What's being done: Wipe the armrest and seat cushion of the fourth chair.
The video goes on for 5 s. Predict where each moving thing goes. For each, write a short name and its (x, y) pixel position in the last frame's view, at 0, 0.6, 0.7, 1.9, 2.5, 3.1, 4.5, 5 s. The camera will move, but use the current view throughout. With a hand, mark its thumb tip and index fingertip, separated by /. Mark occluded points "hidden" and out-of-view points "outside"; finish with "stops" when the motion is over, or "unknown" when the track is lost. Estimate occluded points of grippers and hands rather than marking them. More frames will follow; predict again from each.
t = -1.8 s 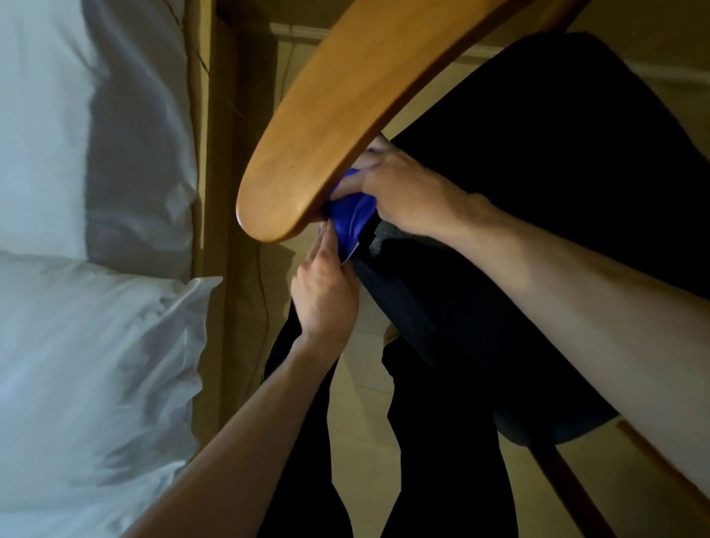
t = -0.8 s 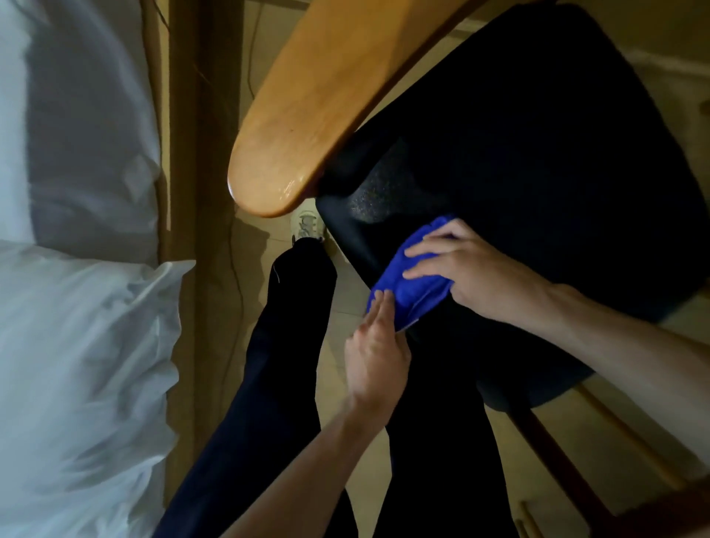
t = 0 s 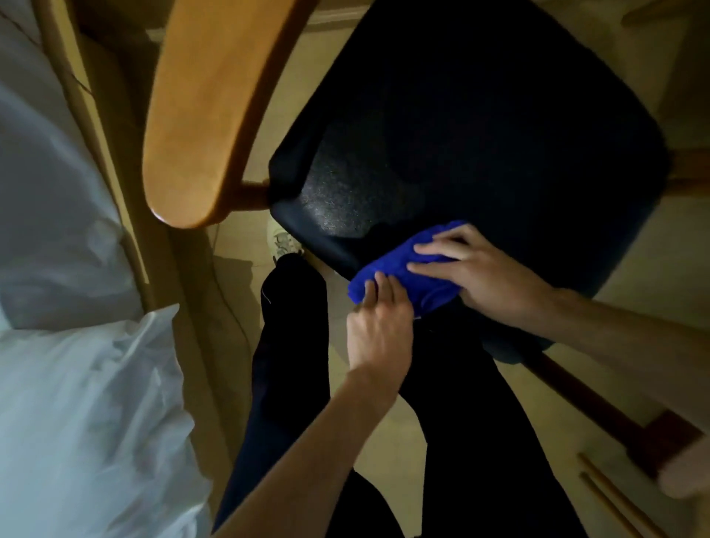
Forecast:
blue cloth: (407, 272) (333, 243) (373, 273) (487, 398) (474, 343) (512, 338) (647, 255) (539, 0)
left hand: (389, 301)/(387, 266) (333, 296)/(318, 276) (367, 325)/(356, 298) (448, 404)/(477, 381) (436, 344)/(475, 331) (477, 329)/(519, 316) (659, 228)/(673, 236) outside
right hand: (458, 277)/(411, 262) (345, 257)/(327, 252) (398, 283)/(372, 278) (496, 439)/(505, 396) (453, 384)/(483, 357) (474, 371)/(511, 351) (603, 266)/(655, 266) (526, 35)/(547, 10)

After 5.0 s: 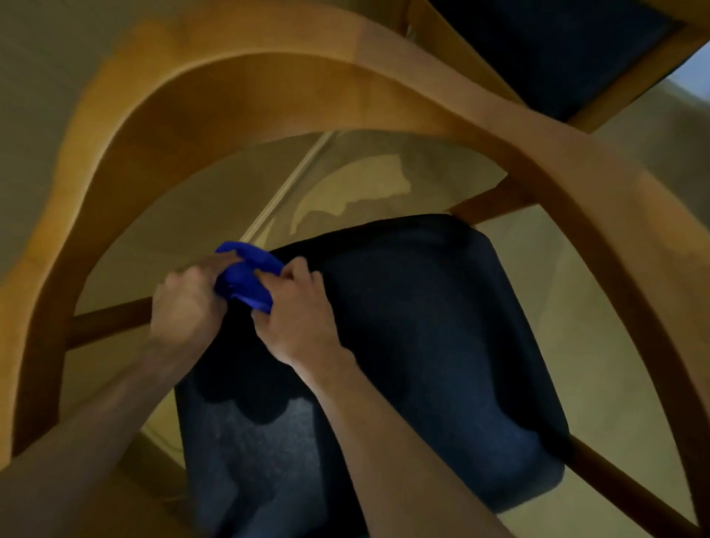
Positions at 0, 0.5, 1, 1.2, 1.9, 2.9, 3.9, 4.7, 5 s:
blue cloth: (246, 275) (449, 227) (467, 247) (472, 249) (217, 339) (222, 423) (443, 284) (533, 332) (417, 379)
left hand: (206, 296)/(235, 259) (431, 215)/(441, 212) (428, 239)/(448, 221) (435, 245)/(455, 224) (190, 363)/(190, 345) (225, 456)/(202, 436) (403, 299)/(416, 272) (488, 314)/(516, 307) (414, 380)/(404, 372)
right hand: (254, 307)/(257, 273) (456, 255)/(454, 230) (483, 288)/(486, 241) (488, 283)/(489, 241) (239, 366)/(213, 330) (237, 386)/(204, 397) (498, 315)/(461, 269) (532, 359)/(548, 314) (407, 425)/(433, 371)

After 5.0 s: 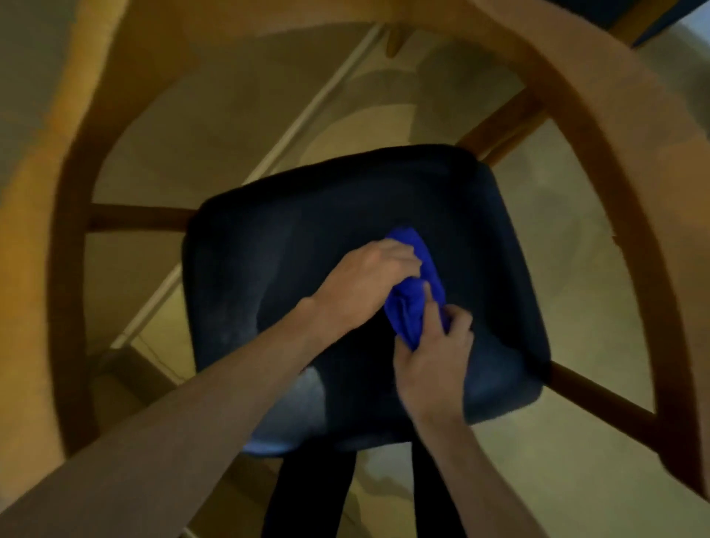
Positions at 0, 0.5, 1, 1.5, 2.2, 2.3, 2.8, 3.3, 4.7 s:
blue cloth: (413, 291) (237, 359) (273, 371) (224, 402) (437, 314) (508, 320) (477, 370) (479, 396) outside
left hand: (410, 282)/(402, 284) (202, 367)/(211, 337) (296, 409)/(277, 397) (253, 435)/(236, 427) (403, 326)/(421, 290) (481, 314)/(496, 297) (438, 365)/(461, 339) (480, 377)/(494, 368) outside
right hand: (400, 335)/(428, 287) (264, 367)/(238, 338) (280, 371)/(266, 383) (223, 398)/(217, 404) (475, 339)/(459, 289) (520, 347)/(528, 304) (494, 412)/(505, 367) (466, 442)/(485, 426) outside

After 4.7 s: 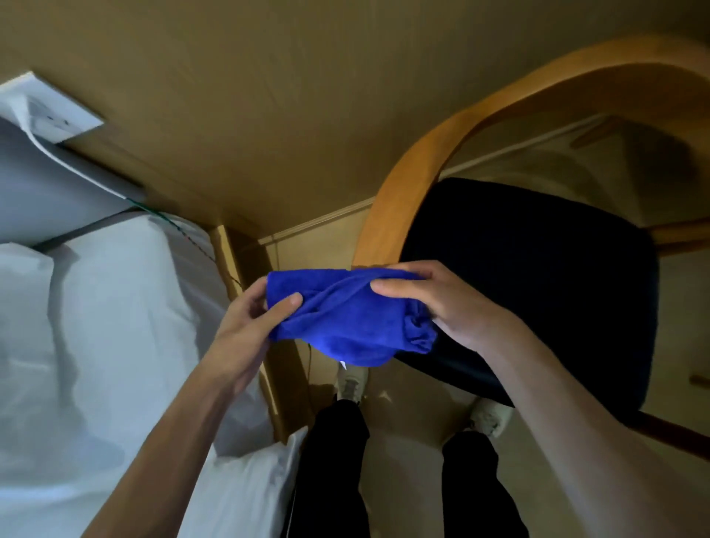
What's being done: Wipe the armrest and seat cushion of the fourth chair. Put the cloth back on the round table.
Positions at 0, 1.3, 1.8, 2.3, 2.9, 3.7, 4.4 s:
blue cloth: (347, 314) (381, 286) (383, 283) (386, 283) (410, 287) (466, 257) (509, 251)
wooden armchair with black seat: (532, 283) (532, 283) (530, 291) (535, 289) (565, 281) (630, 215) (672, 212)
left hand: (298, 297)/(302, 280) (403, 301)/(341, 271) (404, 301)/(343, 274) (408, 302)/(344, 272) (438, 306)/(372, 284) (488, 265)/(427, 260) (522, 267)/(502, 238)
right hand: (373, 286)/(358, 280) (637, 336)/(657, 296) outside outside outside outside outside

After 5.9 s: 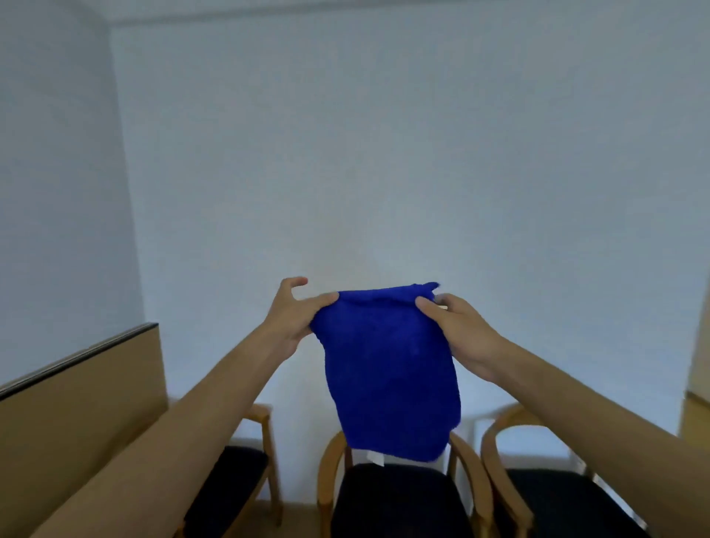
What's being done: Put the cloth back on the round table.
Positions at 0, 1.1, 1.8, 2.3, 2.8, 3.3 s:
blue cloth: (388, 372) outside outside outside outside outside
left hand: (336, 296)/(315, 281) (698, 358)/(703, 348) outside outside outside outside
right hand: (416, 300)/(412, 308) outside outside outside outside outside

